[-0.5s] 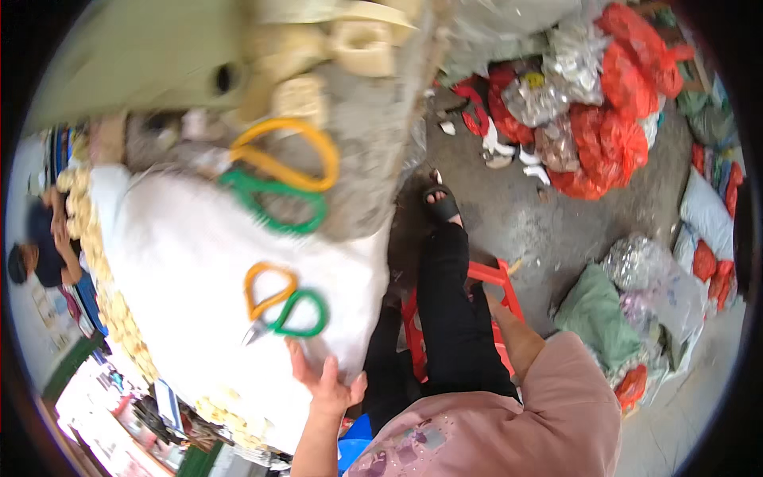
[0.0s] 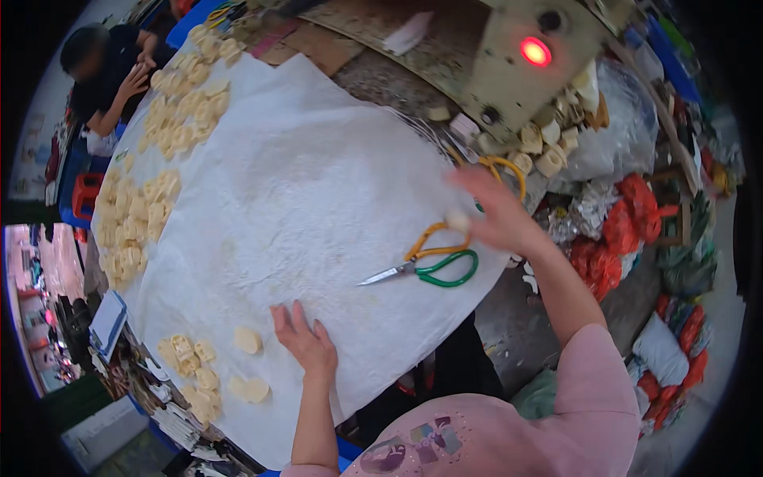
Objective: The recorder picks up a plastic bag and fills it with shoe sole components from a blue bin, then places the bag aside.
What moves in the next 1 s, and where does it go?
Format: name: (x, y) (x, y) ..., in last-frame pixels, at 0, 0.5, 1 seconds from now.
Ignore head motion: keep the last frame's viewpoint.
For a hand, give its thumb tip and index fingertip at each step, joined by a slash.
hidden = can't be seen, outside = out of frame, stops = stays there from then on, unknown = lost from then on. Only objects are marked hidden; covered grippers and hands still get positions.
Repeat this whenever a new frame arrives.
pale cardboard-like scrap strip: (408, 32) (410, 28) (260, 131)
left hand: (312, 325)/(293, 305) (328, 324)/(308, 302) (331, 313)/(305, 295)
right hand: (453, 216)/(448, 177) (421, 68)/(402, 50) (311, 91)/(293, 80)

